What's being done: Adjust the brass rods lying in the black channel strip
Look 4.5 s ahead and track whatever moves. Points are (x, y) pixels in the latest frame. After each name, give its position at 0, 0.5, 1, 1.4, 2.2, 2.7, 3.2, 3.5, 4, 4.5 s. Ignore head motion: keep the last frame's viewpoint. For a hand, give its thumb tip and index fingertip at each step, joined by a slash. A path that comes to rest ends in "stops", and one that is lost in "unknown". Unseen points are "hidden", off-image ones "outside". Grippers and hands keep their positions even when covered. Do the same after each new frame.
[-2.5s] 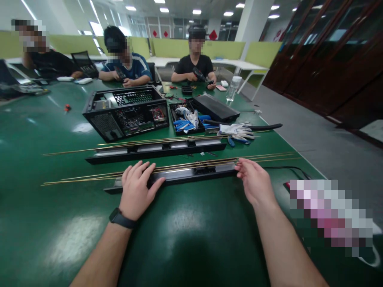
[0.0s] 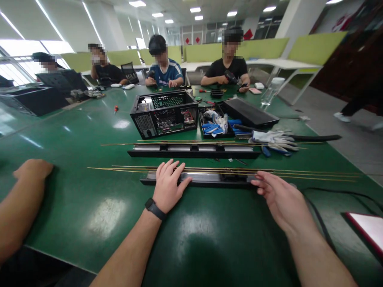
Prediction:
long thin brass rod: (206, 173) (195, 172) (185, 171) (179, 172) (171, 172) stops
left hand: (189, 177)/(185, 164) (183, 173)/(186, 172) (183, 173)/(186, 173) (183, 173)/(186, 173) (179, 173)/(182, 174) (178, 173)/(180, 173) (180, 174)/(182, 174) (176, 173)/(179, 173) (181, 173)/(183, 173) (180, 173)/(182, 171)
right hand: (264, 174)/(262, 173) (262, 174)/(260, 174) (264, 174)/(264, 172) (265, 173)/(263, 173) (249, 182)/(244, 168) (246, 183)/(242, 167) (245, 183)/(243, 167) (246, 183)/(245, 166) (243, 183)/(243, 165) (252, 180)/(248, 170)

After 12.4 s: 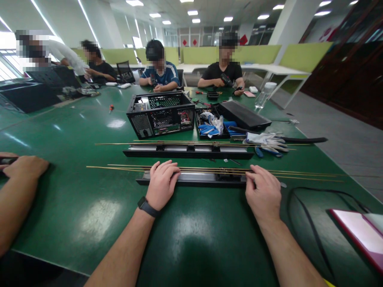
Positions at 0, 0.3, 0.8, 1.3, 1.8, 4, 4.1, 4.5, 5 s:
long thin brass rod: (206, 172) (203, 173) (197, 172) (191, 172) (186, 173) (158, 171) (158, 171) (159, 170) (165, 171)

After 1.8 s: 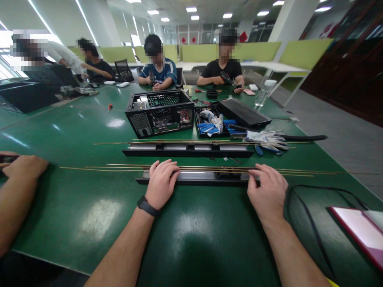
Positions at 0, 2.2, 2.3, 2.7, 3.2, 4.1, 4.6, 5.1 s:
long thin brass rod: (186, 171) (157, 170) (158, 170) (158, 169) (164, 170) (163, 171) stops

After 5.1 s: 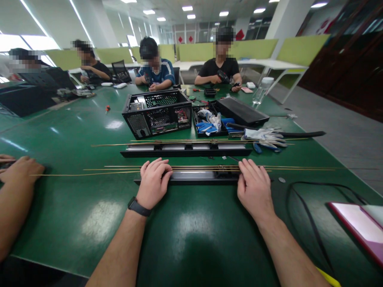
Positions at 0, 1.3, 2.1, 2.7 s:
long thin brass rod: (159, 172) (168, 172) (182, 171) (199, 170)
left hand: (169, 172)/(171, 172) (176, 172)/(180, 171) (175, 172)/(178, 164) (175, 172)/(178, 164)
right hand: (242, 176)/(238, 161) (247, 175)/(239, 162) (261, 174)/(253, 166) (266, 172)/(263, 166)

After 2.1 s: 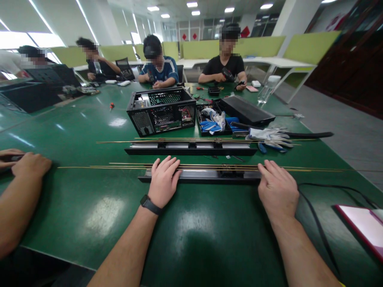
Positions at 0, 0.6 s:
long thin brass rod: (186, 169) (203, 169)
right hand: (266, 174)/(257, 166) (271, 172)/(269, 166)

